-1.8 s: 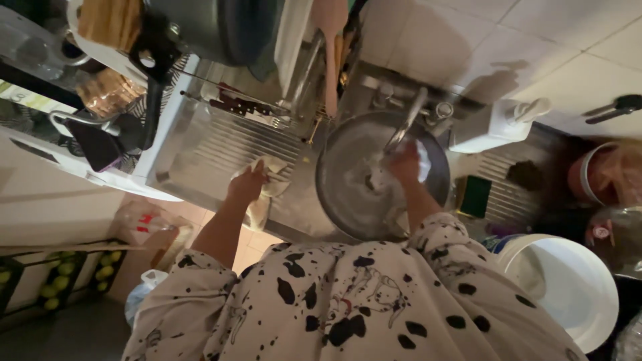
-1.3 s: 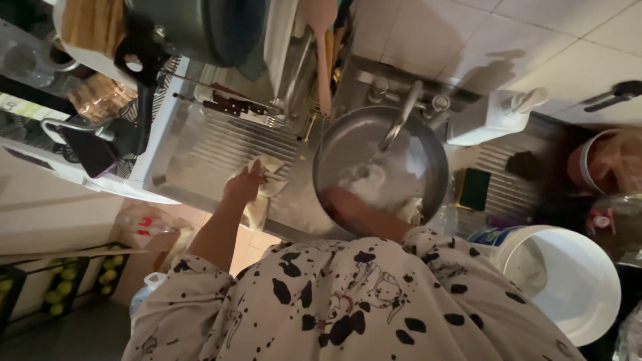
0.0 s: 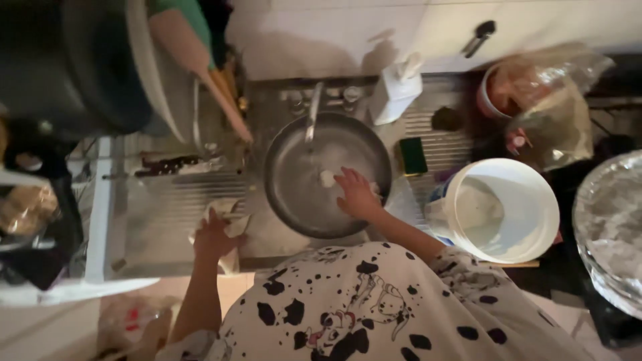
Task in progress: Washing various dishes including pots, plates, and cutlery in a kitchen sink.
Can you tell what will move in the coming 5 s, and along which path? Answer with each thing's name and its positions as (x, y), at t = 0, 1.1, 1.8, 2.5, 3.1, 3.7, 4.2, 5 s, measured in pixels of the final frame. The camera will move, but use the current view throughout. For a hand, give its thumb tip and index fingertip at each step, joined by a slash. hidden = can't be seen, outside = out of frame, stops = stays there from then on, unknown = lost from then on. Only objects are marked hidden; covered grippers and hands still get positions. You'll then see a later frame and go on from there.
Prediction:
cream cleaning cloth: (227, 229) (247, 237) (247, 230) (260, 233) (310, 231) (417, 229) stops
white plastic bucket with blue label: (497, 211) (497, 211) (507, 213) (392, 198) (224, 216) (195, 192) (195, 215) (195, 215)
purple lighter: hidden hidden hidden hidden (456, 167) (456, 167) (456, 167) (471, 217)
left hand: (247, 237)/(215, 213) (346, 211)/(345, 200) (246, 225)/(229, 205) (274, 233)/(276, 222) (195, 266)/(189, 259) (241, 234)/(242, 224) (328, 245)/(329, 203) (350, 237)/(353, 207)
right hand: (339, 202)/(336, 180) (362, 199)/(360, 191) (471, 248)/(483, 246) (416, 254)/(413, 241) (268, 242)/(278, 230) (244, 219)/(238, 204) (408, 226)/(407, 216) (473, 219)/(478, 215)

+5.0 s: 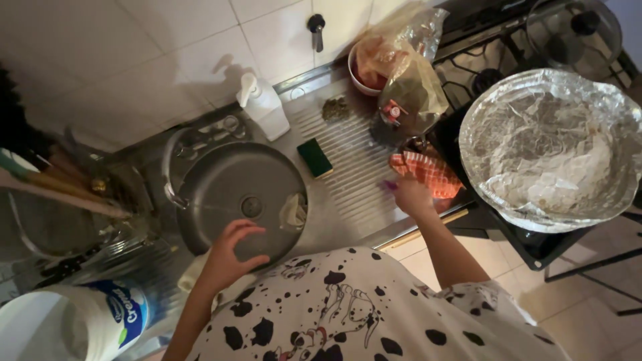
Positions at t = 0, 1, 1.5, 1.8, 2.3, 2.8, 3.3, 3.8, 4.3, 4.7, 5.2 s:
orange checkered towel: (427, 171) (404, 183) (401, 184) (427, 182) (419, 180) stops
purple lighter: (389, 186) hidden hidden (375, 202) (371, 206) (467, 233) hidden hidden hidden hidden hidden
wooden cabinet door: (426, 229) (426, 229) (426, 229) (426, 229) (426, 229) (426, 229) (426, 229) (426, 229) (412, 234) hidden hidden
left hand: (270, 262)/(263, 231) (287, 268)/(287, 242) (286, 268)/(288, 244) (284, 264)/(285, 242) (285, 254)/(286, 238) (287, 255)/(288, 239) (292, 277)/(300, 262) outside (278, 336)/(330, 278) (213, 219)/(229, 212) (214, 310)/(198, 231)
right hand: (392, 187)/(396, 181) (367, 204)/(377, 181) (370, 206)/(376, 195) (409, 177)/(427, 172) (369, 214)/(369, 203) (454, 222)/(468, 228) (443, 223)/(452, 218) (440, 218)/(448, 214) (407, 236)/(415, 241) (415, 231)/(413, 227) (280, 153)/(286, 119)

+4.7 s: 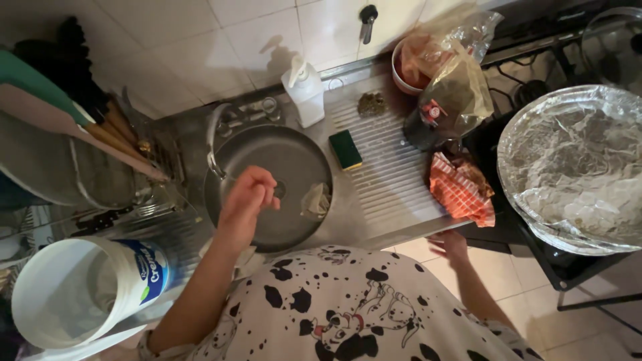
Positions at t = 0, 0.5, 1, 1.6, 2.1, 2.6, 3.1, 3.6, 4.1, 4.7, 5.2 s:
cream cleaning cloth: (241, 261) (241, 261) (241, 261) (241, 261) (212, 259) (190, 257) (92, 271) stops
white soap pump bottle: (304, 92) (304, 92) (312, 96) (310, 103) stops
small thin ring: (334, 85) hidden hidden hidden hidden hidden hidden hidden (371, 48) (369, 49) (363, 47)
left hand: (262, 188)/(275, 184) (258, 276)/(246, 198) (274, 255)/(266, 224) (253, 255)/(250, 232) (248, 269)/(218, 252) (242, 264)/(237, 268) (308, 216)/(298, 205) (300, 227)/(298, 209) (309, 224)/(309, 209) (305, 231)/(303, 215) (298, 236)/(293, 218)
right hand: (439, 237)/(437, 233) (322, 136)/(333, 104) (298, 106)/(317, 75) (298, 120)/(310, 77) (307, 176)/(309, 168) (342, 150)/(344, 149) (332, 113)/(336, 109) (332, 102)/(334, 93) (379, 40)/(377, 38) (369, 43)/(372, 43) (375, 32)/(366, 35)

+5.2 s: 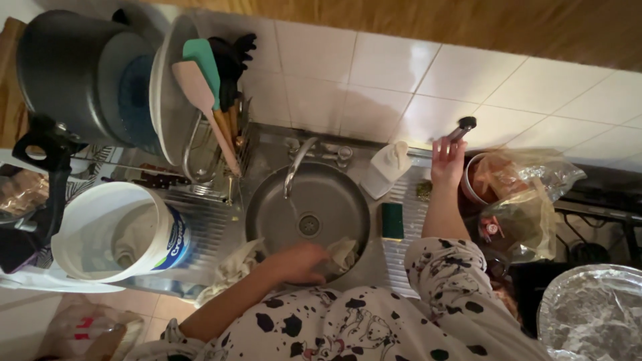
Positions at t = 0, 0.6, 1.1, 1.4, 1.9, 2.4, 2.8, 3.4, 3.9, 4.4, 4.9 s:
white soap pump bottle: (386, 169) (386, 169) (386, 169) (386, 169) (386, 169) (387, 169) (352, 231) (295, 255) (293, 251) (301, 254) (304, 261)
dark scouring pad: (423, 191) (423, 191) (423, 191) (423, 191) (423, 191) (423, 191) (423, 191) (437, 180) (350, 179) (435, 189) (322, 216)
left hand: (325, 285)/(326, 265) (330, 287)/(335, 266) (331, 285)/(338, 271) (339, 288)/(345, 270) (346, 279)/(353, 270) (349, 257)/(346, 222) (351, 257)/(347, 204) (304, 279)/(290, 232) (300, 275)/(283, 228) (309, 281)/(295, 230) (307, 287)/(297, 236)
right hand: (468, 139)/(458, 138) (485, 114)/(468, 122) (438, 136)/(458, 147) (419, 185)/(422, 184) (424, 214)/(423, 215) (376, 182)/(408, 156) (352, 254)/(358, 215) (430, 176)/(436, 172) (348, 181)/(345, 173) (432, 185)/(440, 177) (323, 213)/(321, 208)

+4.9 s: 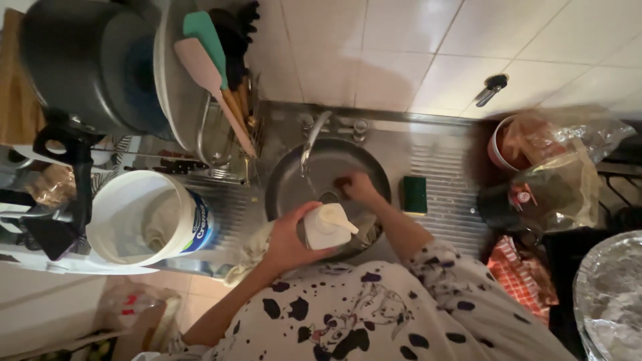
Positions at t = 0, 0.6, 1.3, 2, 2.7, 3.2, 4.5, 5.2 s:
white soap pump bottle: (327, 227) (326, 228) (320, 226) (317, 221) (321, 218) (332, 218) (400, 126) (389, 103)
green and yellow sponge: (414, 195) (414, 195) (422, 187) (459, 127) (366, 174) (434, 159) (436, 208) (396, 222)
dark scouring pad: (342, 183) (441, 158) (328, 188) stops
left hand: (333, 252)/(318, 202) (334, 252)/(321, 203) (331, 249)/(314, 202) (328, 244)/(310, 198) (331, 239)/(315, 194) (340, 242)/(326, 194) (406, 135)/(416, 101) (412, 206)/(412, 205)
right hand: (343, 182)/(341, 177) (437, 165)/(450, 155) (379, 176)/(387, 169) (452, 133)/(467, 129) (363, 188)/(361, 172) (419, 175)/(431, 168) (422, 222)/(430, 202) (386, 229)/(397, 208)

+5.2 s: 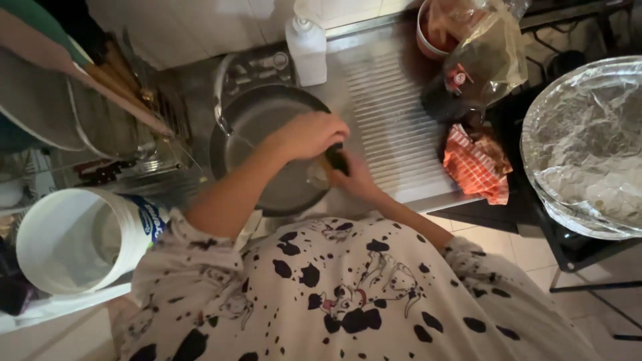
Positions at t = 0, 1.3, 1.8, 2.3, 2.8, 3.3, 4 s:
cream cleaning cloth: (248, 227) (211, 234) (217, 216) (178, 224) (170, 194) (200, 191) (179, 97)
green and yellow sponge: (336, 160) (271, 157) (271, 157) (271, 157) (271, 157) (271, 157) hidden
left hand: (341, 139)/(343, 138) (226, 230)/(210, 227) (206, 225)/(182, 218) (205, 202)/(160, 217) (197, 176)/(172, 162) (212, 164)/(198, 161) (182, 115)/(176, 91)
right hand: (335, 170)/(340, 146) (233, 111)/(238, 103) (199, 86)/(202, 81) (191, 74)/(199, 73) (189, 89)/(191, 88) (227, 141)/(233, 148) (261, 177)/(260, 177)

